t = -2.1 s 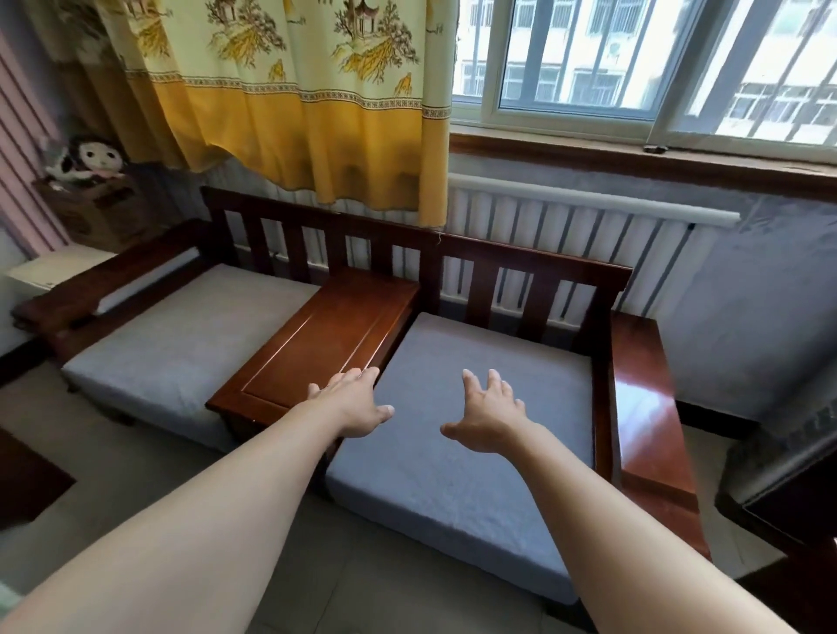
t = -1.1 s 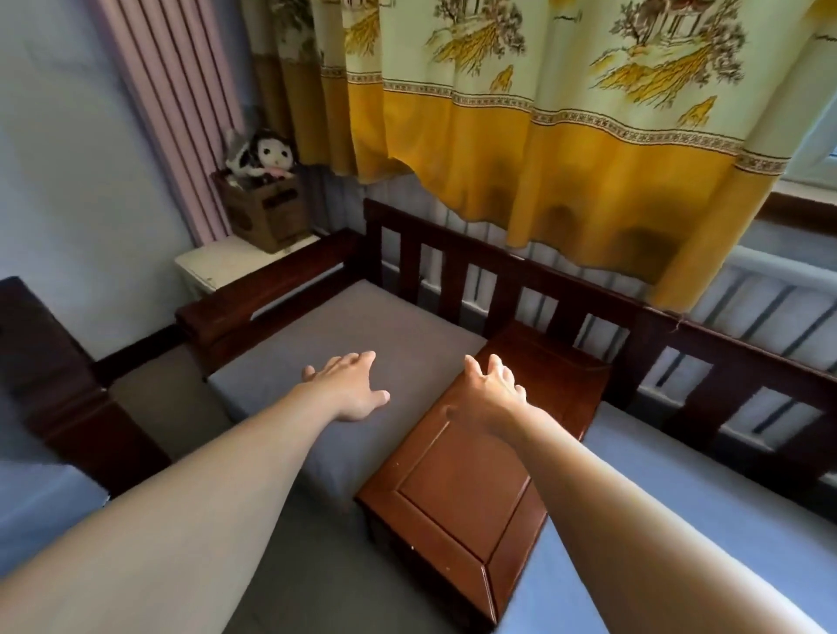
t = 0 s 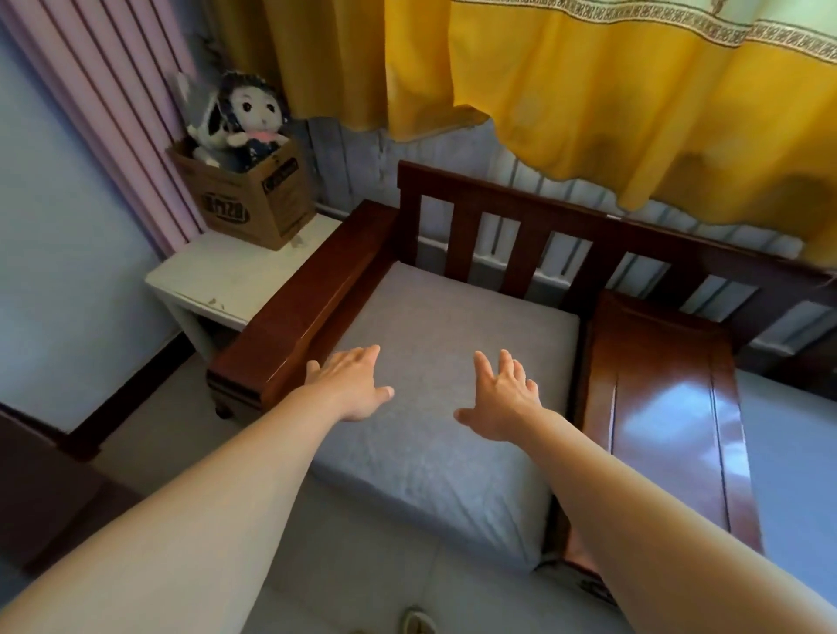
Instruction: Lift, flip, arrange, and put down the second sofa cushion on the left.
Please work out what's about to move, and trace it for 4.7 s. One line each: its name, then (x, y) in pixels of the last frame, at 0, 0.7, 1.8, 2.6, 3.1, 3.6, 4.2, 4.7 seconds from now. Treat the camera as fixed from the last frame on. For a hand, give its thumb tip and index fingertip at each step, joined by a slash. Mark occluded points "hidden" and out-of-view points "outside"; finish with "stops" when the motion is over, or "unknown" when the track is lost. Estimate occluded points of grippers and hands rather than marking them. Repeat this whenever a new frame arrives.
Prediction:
grey square sofa cushion: (445, 379) (445, 379) (445, 379) (439, 384) (444, 384) (442, 400) (437, 425) (447, 415)
left hand: (392, 382)/(377, 337) (365, 399)/(374, 357) (374, 482)/(399, 448) (366, 478)/(373, 483) (350, 494)/(365, 494) (345, 518)/(357, 519) (323, 558)/(336, 564) (348, 541)/(358, 502)
right hand: (452, 406)/(477, 347) (397, 435)/(440, 388) (419, 503)/(424, 460) (412, 494)/(406, 496) (409, 506)/(401, 502) (391, 545)/(383, 541) (375, 588)/(366, 582) (357, 567)/(377, 526)

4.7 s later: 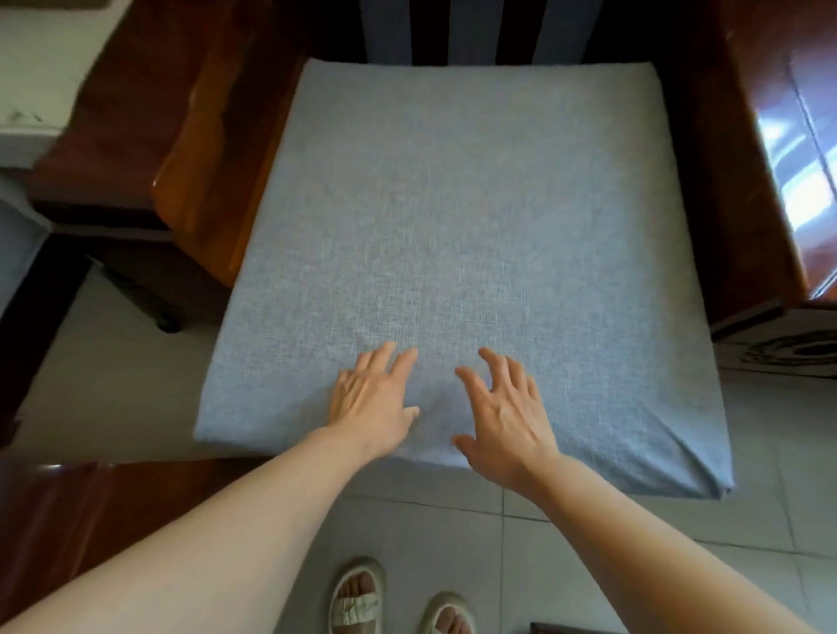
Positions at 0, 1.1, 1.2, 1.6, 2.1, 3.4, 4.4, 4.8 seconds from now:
left hand: (418, 402)/(412, 344) (329, 49)/(317, 2) (341, 81)/(327, 59) (414, 90)/(394, 69) (589, 109)/(583, 80) (317, 321)/(304, 287) (566, 362)/(577, 310) (547, 311)/(543, 261)
right hand: (451, 432)/(458, 366) outside (356, 69)/(363, 45) (444, 89)/(448, 65) (639, 109)/(646, 83) (322, 315)/(336, 278) (621, 387)/(658, 338) (606, 336)/(631, 279)

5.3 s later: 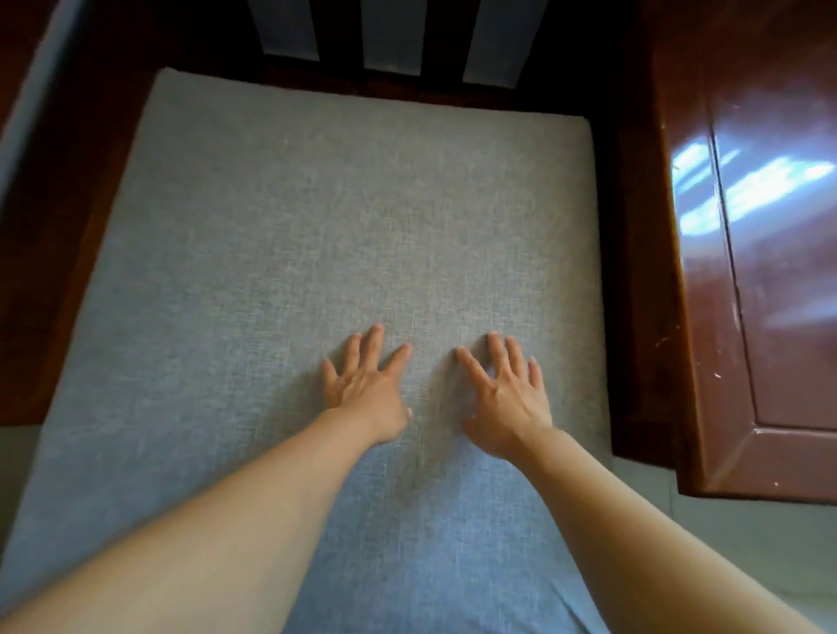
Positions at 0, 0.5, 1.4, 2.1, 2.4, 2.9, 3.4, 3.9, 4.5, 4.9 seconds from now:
grey square sofa cushion: (347, 314) (347, 314) (347, 314) (347, 314) (347, 314) (347, 314) (347, 314) (304, 402) (354, 304) (367, 278)
left hand: (408, 404)/(406, 335) (396, 417)/(406, 338) (554, 556)/(513, 520) (586, 568)/(541, 558) (586, 570)/(543, 562) (592, 553)/(584, 571) (552, 541)/(590, 542) (558, 566)/(591, 559) (573, 600)/outside outside
right hand: (461, 413)/(461, 336) (457, 424)/(446, 340) (541, 515)/(501, 483) (577, 538)/(539, 516) (581, 539)/(546, 525) (592, 533)/(589, 528) (542, 499)/(576, 524) (554, 507)/(578, 532) (616, 555)/(645, 603) (697, 629)/outside

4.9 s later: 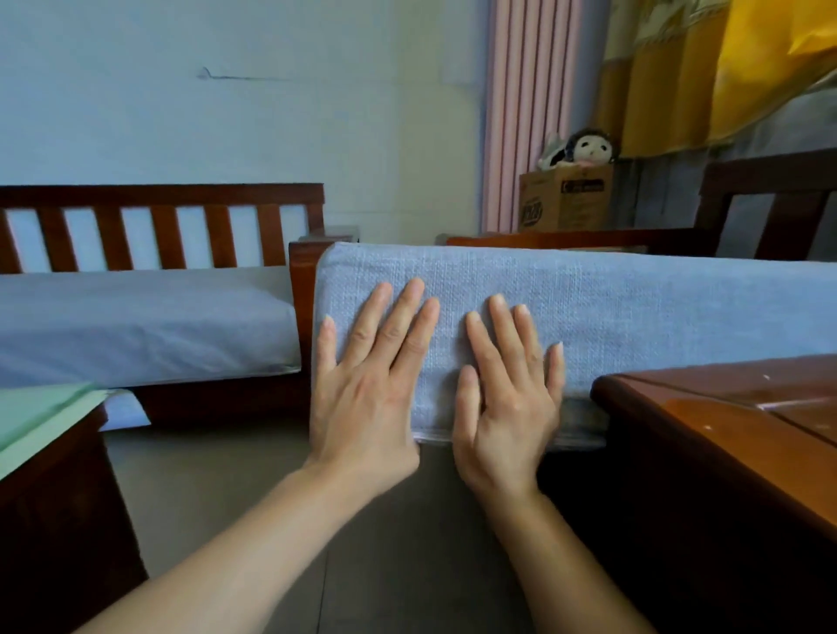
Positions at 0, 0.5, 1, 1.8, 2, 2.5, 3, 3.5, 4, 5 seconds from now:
grey square sofa cushion: (582, 320) (574, 312) (564, 204) (529, 176) (525, 182) (525, 169) (518, 159) (487, 154) (458, 126) (566, 141)
left hand: (401, 419)/(425, 297) (407, 331)/(429, 215) (398, 132)/(401, 23) (400, 88)/(396, 54) (407, 64)/(398, 70) (406, 81)/(409, 83) (407, 68)/(415, 84) (397, 69)/(423, 86) (383, 87)/(402, 85) (504, 76)/(513, 79)
right hand: (471, 361)/(470, 311) (468, 251)/(471, 225) (411, 48)/(417, 50) (409, 26)/(420, 58) (413, 61)/(418, 75) (410, 63)/(421, 82) (414, 58)/(422, 81) (428, 70)/(447, 80) (359, 82)/(382, 93) (485, 59)/(522, 60)

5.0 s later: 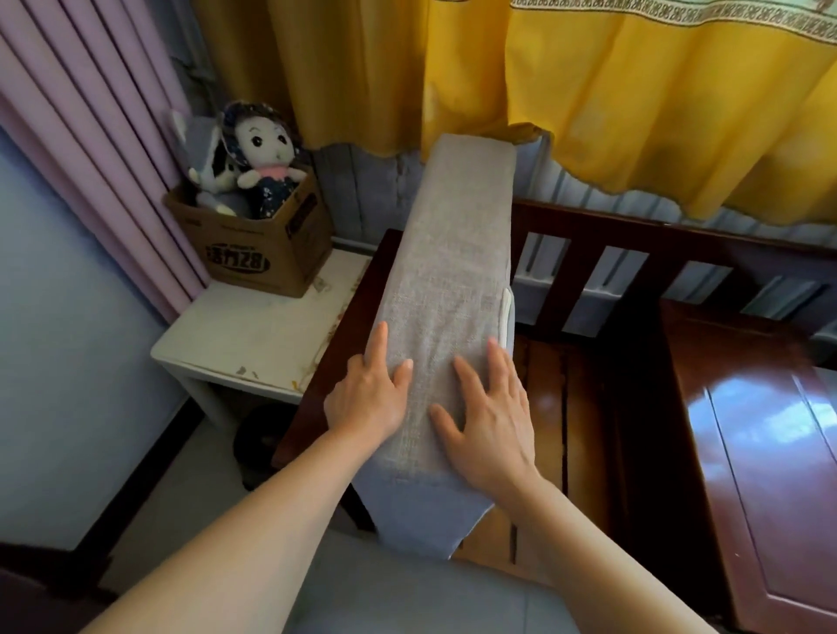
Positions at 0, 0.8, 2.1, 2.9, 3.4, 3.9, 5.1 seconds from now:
grey square sofa cushion: (445, 333) (443, 349) (471, 362) (510, 343) (471, 329) (405, 320) (401, 376)
left hand: (405, 353)/(377, 315) (422, 354)/(370, 326) (458, 342)/(430, 325) (463, 314)/(421, 321) (398, 315)/(366, 340) (325, 312)/(298, 332) (304, 378)/(284, 407)
right hand: (430, 399)/(456, 352) (434, 382)/(510, 365) (455, 370)/(541, 358) (466, 413)/(496, 352) (391, 409)/(414, 350) (308, 366)/(335, 325) (340, 532)/(309, 441)

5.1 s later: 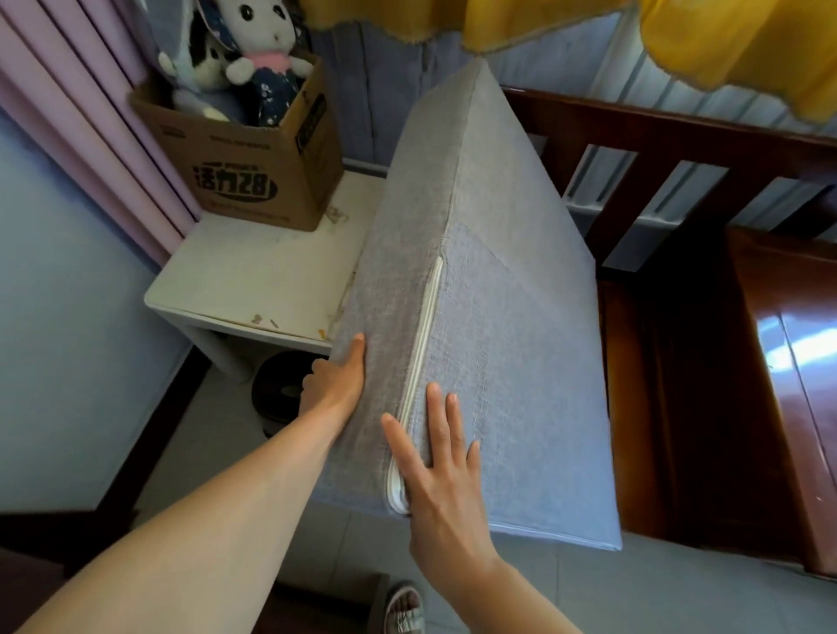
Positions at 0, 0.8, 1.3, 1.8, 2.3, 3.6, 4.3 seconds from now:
grey square sofa cushion: (484, 327) (515, 336) (546, 356) (536, 345) (543, 350) (523, 389) (526, 356)
left hand: (356, 332)/(327, 365) (420, 338)/(388, 341) (488, 504)/(526, 429) (520, 483)/(559, 422) (527, 500)/(569, 433) (541, 529)/(551, 528) (531, 485)/(574, 450)
right hand: (431, 517)/(390, 416) (460, 473)/(475, 391) (533, 489)/(544, 431) (580, 484)/(584, 438) (578, 495)/(588, 444) (579, 527)/(579, 477) (568, 492)/(581, 440)

